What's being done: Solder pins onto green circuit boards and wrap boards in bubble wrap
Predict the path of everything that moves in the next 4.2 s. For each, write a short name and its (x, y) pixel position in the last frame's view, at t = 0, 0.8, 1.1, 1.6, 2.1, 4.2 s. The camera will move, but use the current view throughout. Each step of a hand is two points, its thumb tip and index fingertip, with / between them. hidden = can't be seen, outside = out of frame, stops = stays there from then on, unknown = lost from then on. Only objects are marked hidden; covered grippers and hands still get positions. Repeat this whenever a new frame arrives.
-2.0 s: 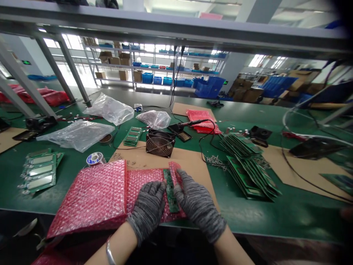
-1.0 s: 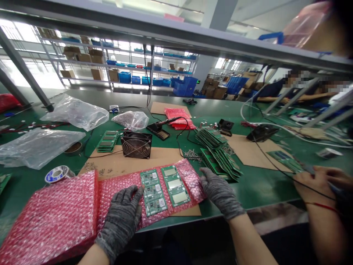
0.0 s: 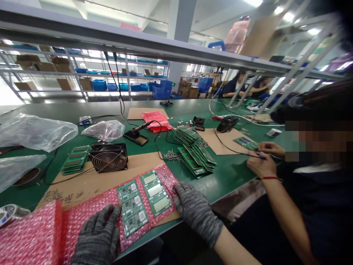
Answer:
pink bubble wrap sheet: (83, 221) (95, 219) (97, 216) (96, 216) (94, 213) hidden
left hand: (110, 224)/(117, 208) (165, 204)/(163, 187) (164, 207)/(162, 189) (162, 206)/(158, 186) (163, 204)/(159, 185) (145, 199)/(143, 184)
right hand: (178, 195)/(175, 188) (191, 186)/(186, 186) (194, 183)/(189, 181) (164, 187)/(164, 178) (168, 181)/(166, 180) unknown

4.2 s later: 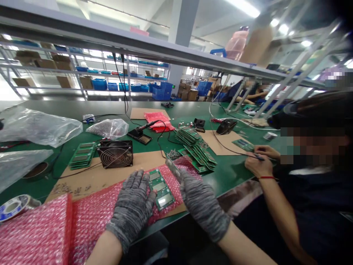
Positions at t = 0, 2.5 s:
left hand: (151, 194)/(148, 181) (133, 199)/(123, 181)

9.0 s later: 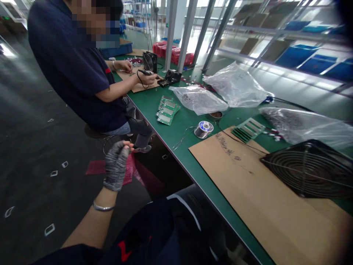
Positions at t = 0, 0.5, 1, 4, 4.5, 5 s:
green three-display circuit board: (248, 130) (248, 130) (248, 130) (250, 121) (255, 112) (294, 210)
green three-display circuit board: hidden hidden hidden hidden (258, 111) (257, 184)
strand of solder wire: (181, 140) (172, 144) (184, 113) (184, 141) stops
left hand: (131, 148)/(132, 145) (155, 150)/(154, 151) (182, 120)/(181, 121) (238, 170)/(239, 165) (235, 165)/(234, 160) (222, 160)/(227, 158)

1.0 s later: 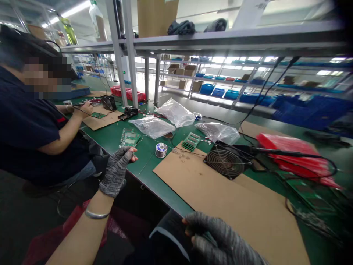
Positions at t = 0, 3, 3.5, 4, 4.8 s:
green three-display circuit board: (191, 141) (190, 136) (187, 130) (227, 192) (236, 222)
green three-display circuit board: hidden hidden (185, 131) (199, 183) (204, 185)
strand of solder wire: (140, 141) (147, 165) stops
left hand: (134, 149)/(135, 149) (184, 177)/(186, 172) (182, 173)/(182, 170) (175, 172)/(179, 169) (180, 182)/(189, 178)
right hand: (197, 239)/(191, 222) (187, 138)/(193, 137) (191, 142)/(195, 129) (233, 209)/(235, 191) (250, 238)/(239, 219)

